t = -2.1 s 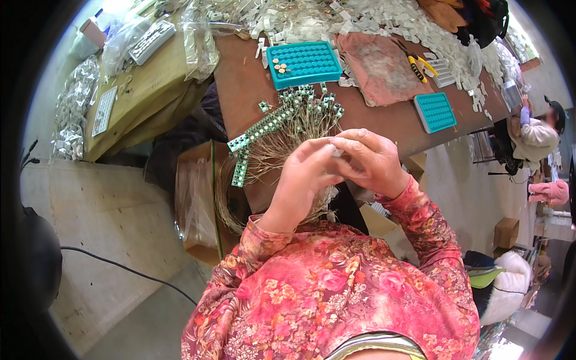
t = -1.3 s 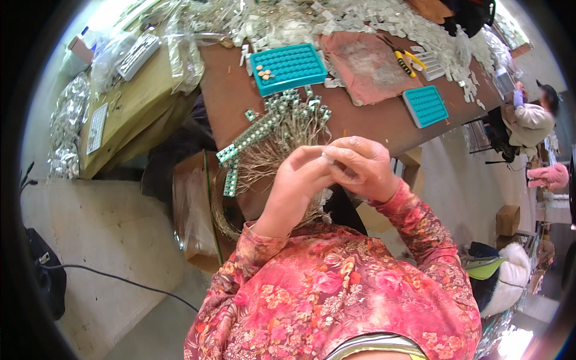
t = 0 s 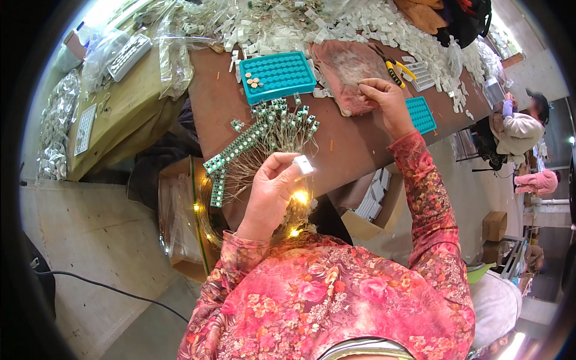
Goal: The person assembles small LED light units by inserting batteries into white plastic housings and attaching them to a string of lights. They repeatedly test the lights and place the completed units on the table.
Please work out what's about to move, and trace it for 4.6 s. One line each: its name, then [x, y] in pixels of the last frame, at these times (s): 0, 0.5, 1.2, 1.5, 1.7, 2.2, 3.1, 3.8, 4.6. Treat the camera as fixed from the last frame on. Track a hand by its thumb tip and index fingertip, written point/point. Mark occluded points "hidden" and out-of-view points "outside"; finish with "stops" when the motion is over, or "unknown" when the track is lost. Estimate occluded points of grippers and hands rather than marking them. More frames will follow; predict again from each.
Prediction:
white plastic battery housing with light string: [304, 165] [303, 165] [323, 183] [317, 181] [316, 181] [317, 182] [317, 184] [317, 186] hidden
small clear plastic pull tab: [361, 87] [360, 90] [338, 136] [323, 166] [322, 166] [324, 168] hidden [326, 168] hidden
left hand: [293, 166]/[296, 157] [290, 164]/[293, 156] [323, 169]/[322, 167] [314, 165]/[318, 163] [311, 164]/[318, 162] [311, 161]/[319, 165] [318, 165]/[323, 170] [316, 164]/[324, 168] [327, 173]/[323, 179]
right hand: [364, 85]/[360, 84] [366, 81]/[362, 87] [331, 158]/[332, 162] [333, 158]/[322, 160] [334, 160]/[321, 160] [335, 160]/[322, 161] [331, 158]/[326, 163] [334, 162]/[327, 164] [330, 162]/[329, 166]

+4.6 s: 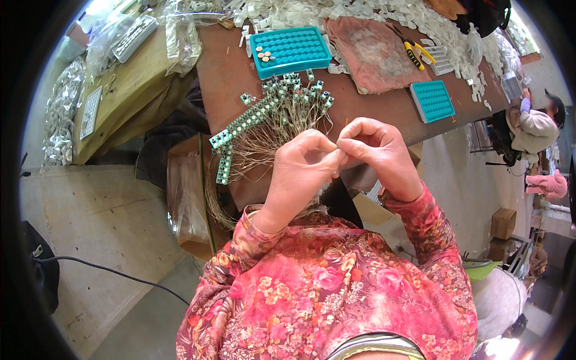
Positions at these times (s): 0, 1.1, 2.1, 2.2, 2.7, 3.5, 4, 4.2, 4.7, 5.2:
small clear plastic pull tab: hidden [338, 140] hidden hidden [334, 131] [349, 125] [337, 71] [335, 78] [329, 100] [321, 125]
left hand: [341, 152]/[337, 158] [335, 146]/[336, 150] [328, 137]/[329, 143] [330, 140]/[332, 141] [329, 137]/[331, 143] [331, 122]/[335, 124] [310, 130]/[320, 116] [306, 139]/[317, 122] [309, 141]/[315, 121] [301, 132]/[315, 118]
right hand: [345, 140]/[344, 144] [345, 137]/[342, 141] [343, 133]/[333, 133] [343, 133]/[333, 132] [344, 126]/[341, 128] [356, 125]/[355, 124] [346, 72]/[343, 75] [330, 42]/[332, 45] [329, 41]/[330, 44] [327, 120]/[327, 115]

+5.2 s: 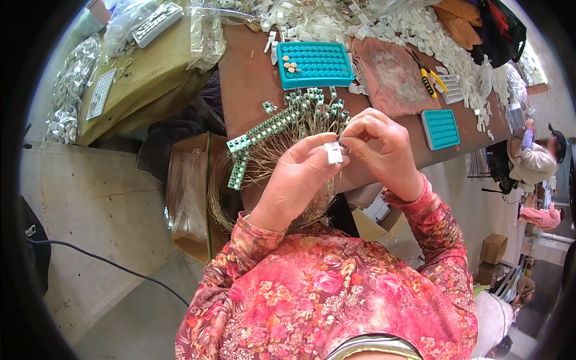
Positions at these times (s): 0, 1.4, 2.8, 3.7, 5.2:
white plastic battery housing with light string: [333, 153] [338, 161] [341, 169] hidden [337, 217]
small clear plastic pull tab: [341, 144] [349, 155] hidden hidden hidden
left hand: [322, 149]/[334, 136] [333, 159]/[337, 149] [338, 160]/[343, 159] [347, 240]/[350, 234] [336, 118]/[338, 117]
right hand: [347, 140]/[348, 135] [354, 154]/[358, 149] [356, 167]/[356, 165] [363, 125]/[363, 125] [366, 143]/[358, 141]

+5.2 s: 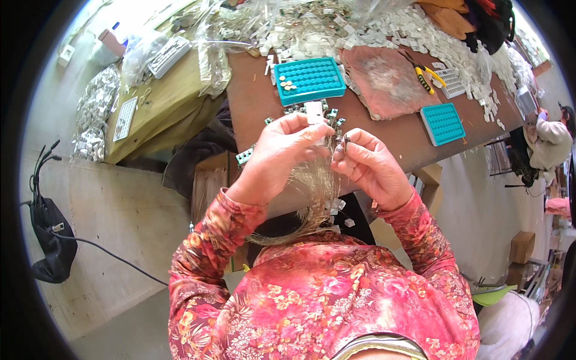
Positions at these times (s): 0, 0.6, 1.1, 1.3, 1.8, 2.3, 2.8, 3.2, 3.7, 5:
white hinged plastic battery housing: [315, 115] [321, 130] [331, 143] [333, 149] [319, 145] [311, 148] [298, 143] [314, 136] [311, 134] [320, 134]
small green circuit board with LED wire: [343, 140] [333, 142] [333, 157] [332, 164] [325, 158] [319, 158] [303, 153] [318, 147] [315, 145] [323, 147]
left hand: [321, 125]/[325, 123] [319, 148]/[319, 136] [326, 161]/[324, 151] [327, 168]/[326, 158] [318, 158]/[313, 152] [307, 157]/[306, 152] [288, 150]/[295, 145] [304, 144]/[307, 141] [302, 143]/[305, 139] [312, 142]/[313, 138]
right hand: [353, 144]/[346, 143] [343, 144]/[333, 142] [339, 162]/[339, 163] [337, 171]/[339, 169] [335, 158]/[334, 165] [327, 176]/[326, 178] [336, 132]/[335, 125] [296, 82]/[295, 77] [294, 72]/[292, 70] [331, 143]/[322, 135]

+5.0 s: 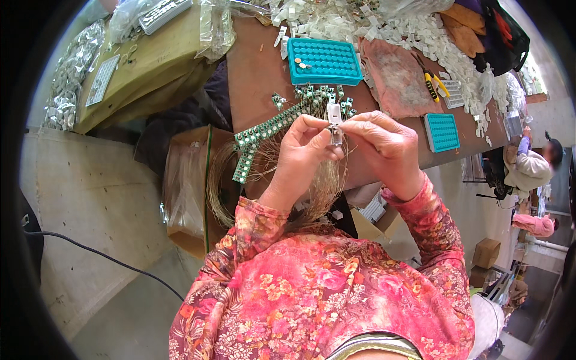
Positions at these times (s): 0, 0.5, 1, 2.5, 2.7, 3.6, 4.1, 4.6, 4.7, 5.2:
white hinged plastic battery housing: [335, 123] [335, 123] [331, 121] [331, 119] [330, 119] [335, 122] [334, 122] [344, 131] [351, 138] [350, 146]
small green circuit board with LED wire: [336, 138] [335, 135] [333, 133] [332, 131] [331, 131] hidden hidden [342, 144] [349, 147] hidden
button cell battery: [308, 67] [308, 67] [308, 67] [311, 67] [312, 69] [333, 127] [333, 131] [345, 138] [353, 141] hidden
left hand: [325, 130]/[325, 125] [326, 130]/[327, 126] [320, 125]/[321, 122] [318, 127]/[321, 121] [317, 127]/[320, 121] [327, 133]/[327, 127] [325, 130]/[326, 127] [330, 136]/[337, 127] [336, 139]/[344, 128] [335, 136]/[354, 129]
right hand: [350, 135]/[344, 126] [341, 134]/[342, 127] [349, 102]/[343, 89] [315, 66]/[311, 63] [317, 69]/[313, 65] [343, 132]/[341, 122] [342, 134]/[340, 124] [358, 122]/[351, 111] [354, 127]/[351, 121] [351, 153]/[353, 135]

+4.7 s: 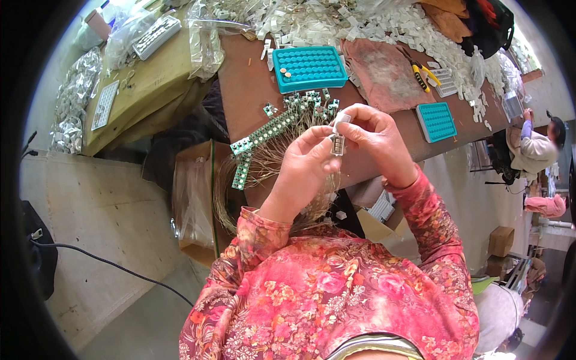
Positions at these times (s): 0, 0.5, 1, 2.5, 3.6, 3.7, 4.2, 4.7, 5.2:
white hinged plastic battery housing: [338, 137] [337, 145] [346, 144] [342, 144] [321, 137] [322, 137] [328, 137] [342, 146] [346, 152]
small clear plastic pull tab: hidden hidden hidden hidden hidden hidden [341, 121] [350, 144] [350, 146]
left hand: [324, 140]/[331, 129] [322, 136]/[340, 127] [332, 140]/[346, 136] [341, 156]/[333, 129] [325, 150]/[314, 121] [326, 150]/[314, 121] [320, 138]/[322, 128] [331, 143]/[336, 132] [336, 146]/[343, 139]
right hand: [340, 126]/[337, 121] [339, 151]/[338, 133] [346, 149]/[345, 133] [358, 100]/[354, 90] [343, 69]/[343, 65] [343, 70]/[343, 66] [351, 118]/[347, 113] [356, 141]/[358, 136] [354, 149]/[356, 145]

